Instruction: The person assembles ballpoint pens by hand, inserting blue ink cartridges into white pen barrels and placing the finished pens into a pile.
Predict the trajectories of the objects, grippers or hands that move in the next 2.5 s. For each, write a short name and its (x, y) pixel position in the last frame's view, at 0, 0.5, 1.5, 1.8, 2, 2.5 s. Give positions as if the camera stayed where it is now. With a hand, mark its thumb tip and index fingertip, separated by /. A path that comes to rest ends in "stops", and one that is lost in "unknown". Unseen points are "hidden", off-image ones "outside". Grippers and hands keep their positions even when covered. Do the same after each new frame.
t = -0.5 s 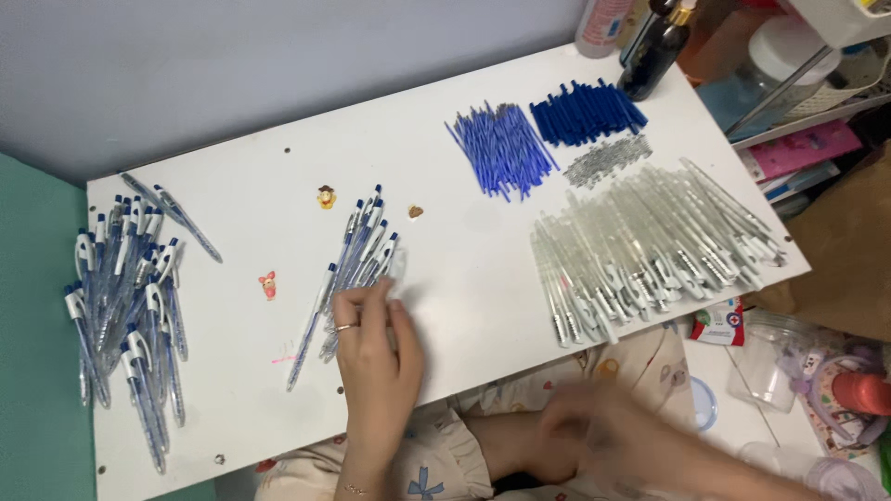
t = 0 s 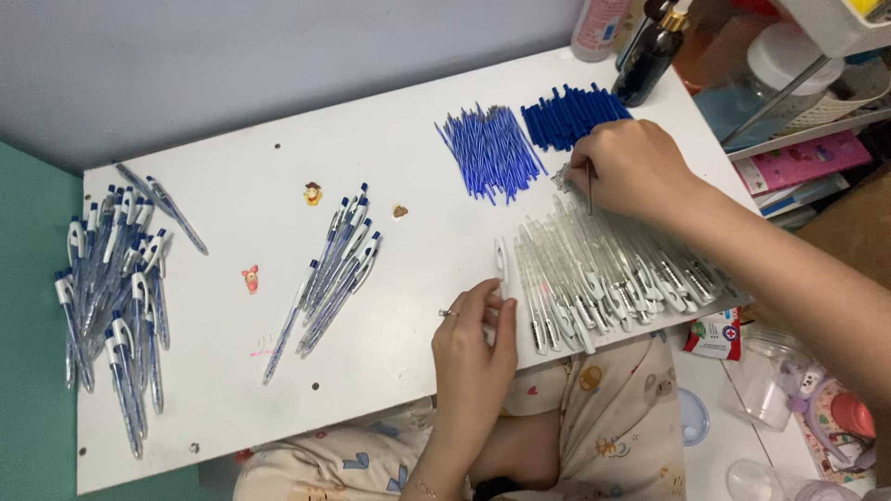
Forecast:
clear pen barrel with white clip: (503, 278) (593, 305) hidden hidden hidden hidden
thin ink cartridge: (589, 188) (648, 377) (632, 366) (632, 366) (606, 371) (545, 383)
left hand: (508, 306)/(502, 284) (542, 283)/(552, 269) (518, 194)/(530, 202) (519, 175)/(528, 180) (521, 193)/(534, 199) (479, 186)/(506, 171)
right hand: (581, 169)/(579, 169) (591, 316)/(590, 294) (609, 323)/(606, 318) (610, 323)/(609, 319) (564, 347)/(559, 338) (516, 358)/(511, 338)

